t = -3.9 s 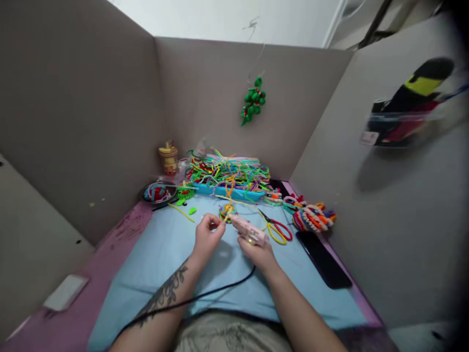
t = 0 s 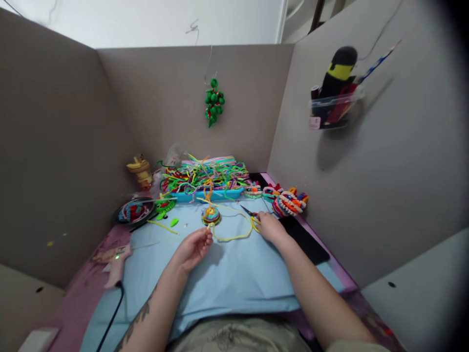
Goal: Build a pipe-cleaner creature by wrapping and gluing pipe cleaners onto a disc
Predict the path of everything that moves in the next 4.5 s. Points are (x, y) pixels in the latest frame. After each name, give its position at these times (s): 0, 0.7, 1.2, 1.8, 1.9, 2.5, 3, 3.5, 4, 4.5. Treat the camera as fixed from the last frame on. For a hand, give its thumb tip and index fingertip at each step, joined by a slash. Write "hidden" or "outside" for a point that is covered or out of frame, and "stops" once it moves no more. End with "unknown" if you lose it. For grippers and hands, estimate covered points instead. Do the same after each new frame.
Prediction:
red and yellow handled scissors: (254, 218) (235, 220) (231, 231) (232, 233) (232, 234) (233, 234) (233, 233) (235, 231) (235, 227) (233, 231)
long yellow pipe cleaner: (236, 238) (227, 222) (243, 212) (242, 217) (245, 216) (246, 215) (248, 212) stops
right hand: (259, 224)/(260, 218) (241, 230)/(237, 222) (229, 245)/(233, 226) (229, 242)/(233, 231) (228, 242)/(233, 232) (229, 243)/(234, 234) (229, 240)/(236, 233) (231, 238)/(238, 232) (232, 244)/(236, 223) (229, 245)/(233, 229)

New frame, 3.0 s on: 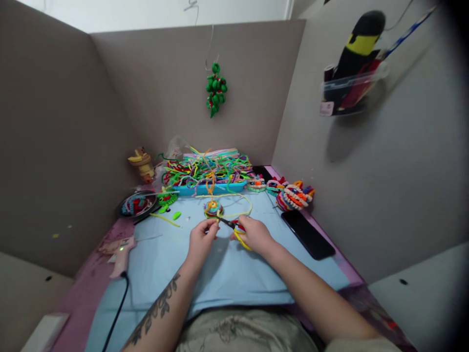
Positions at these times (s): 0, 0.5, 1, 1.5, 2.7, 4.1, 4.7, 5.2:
red and yellow handled scissors: (235, 227) (236, 225) (237, 221) (235, 225) (258, 209) (244, 219) (273, 206) (267, 209)
left hand: (219, 224)/(219, 223) (219, 224)/(220, 226) (218, 224)/(220, 225) (218, 225)/(220, 224) (215, 221)/(216, 219) (229, 229)/(228, 229) (216, 222)/(213, 220) (216, 223)/(213, 221)
right hand: (230, 234)/(238, 228) (233, 232)/(240, 226) (234, 238)/(238, 218) (231, 239)/(235, 224) (250, 215)/(257, 206) (234, 224)/(237, 221) (259, 209)/(266, 206) (257, 211)/(261, 209)

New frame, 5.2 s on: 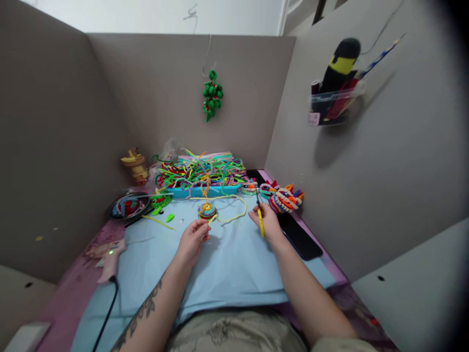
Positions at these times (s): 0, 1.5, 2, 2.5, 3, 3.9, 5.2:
red and yellow handled scissors: (259, 211) (249, 209) (253, 207) (265, 209) (256, 212) (249, 226) (263, 212)
long yellow pipe cleaner: (244, 210) (245, 242) (249, 240) (237, 205) (243, 210) (225, 226) (216, 216)
left hand: (210, 225)/(207, 223) (188, 221)/(190, 215) (222, 235)/(224, 233) (226, 224)/(230, 217) (243, 249)/(254, 246) (192, 203)/(197, 203) (123, 204)/(125, 206)
right hand: (250, 214)/(254, 211) (251, 216)/(251, 206) (250, 212)/(254, 205) (255, 207)/(256, 212) (247, 218)/(247, 214) (237, 237)/(240, 228) (249, 220)/(256, 213)

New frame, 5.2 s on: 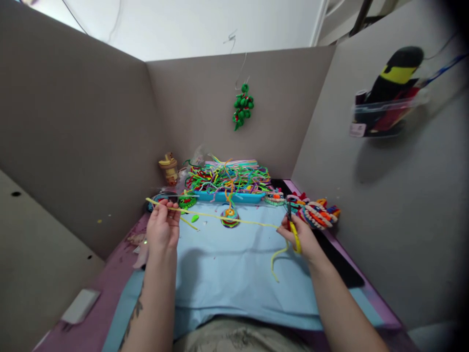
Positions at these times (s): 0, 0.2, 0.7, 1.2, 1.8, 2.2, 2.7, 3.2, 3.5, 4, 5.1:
red and yellow handled scissors: (292, 224) (292, 223) (279, 201) (287, 223) (286, 221) (274, 226) (273, 229) (271, 231) (277, 224) (269, 217) (254, 207)
long yellow pipe cleaner: (242, 221) (242, 220) (235, 221) (265, 261) (271, 267) (271, 272) (269, 270) (269, 273) (273, 273) (271, 272) (271, 253)
left hand: (164, 200)/(165, 202) (164, 200)/(165, 202) (168, 204)/(168, 204) (256, 229)/(256, 226) (260, 232)/(259, 235) (253, 227)/(249, 221) (250, 228)/(247, 222) (251, 228)/(248, 224) (248, 226)/(247, 223) (240, 225)/(238, 225) (243, 232)/(242, 229)
right hand: (276, 230)/(283, 224) (276, 227)/(284, 223) (277, 205)/(275, 197) (260, 227)/(266, 224) (262, 227)/(266, 223) (265, 233)/(271, 229) (263, 234)/(268, 232) (262, 237)/(268, 237) (268, 230)/(273, 230) (268, 226)/(274, 218) (263, 216)/(268, 215)

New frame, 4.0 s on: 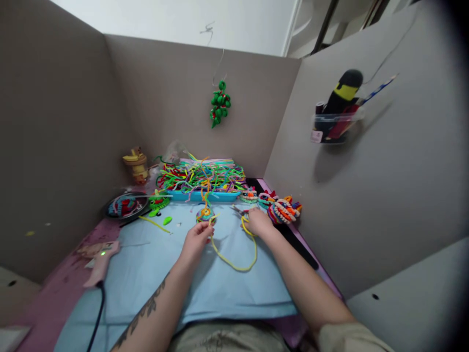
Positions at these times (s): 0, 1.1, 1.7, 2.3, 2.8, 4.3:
red and yellow handled scissors: (243, 216) (229, 207) (229, 212) (227, 209) stops
long yellow pipe cleaner: (244, 270) (244, 251) (250, 259) (256, 262) (255, 250) (280, 236)
left hand: (215, 226)/(213, 226) (218, 232)/(217, 229) (221, 233)/(219, 231) (236, 236)/(233, 237) (231, 218)/(229, 220) (216, 223)/(217, 222)
right hand: (242, 224)/(248, 216) (238, 215)/(242, 213) (235, 219)/(234, 213) (235, 203)/(235, 204) (257, 193)/(253, 193) (225, 219)/(220, 215)

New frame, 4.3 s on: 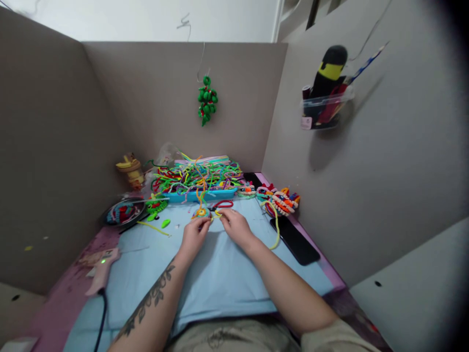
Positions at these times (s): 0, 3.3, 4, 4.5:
long yellow pipe cleaner: (277, 230) hidden (164, 235) (163, 238)
thin pale blue stick: hidden (245, 219) (205, 202) (246, 217)
right hand: (221, 217)/(216, 214) (260, 223)/(257, 222) (223, 215)/(221, 213) (258, 214)/(255, 214)

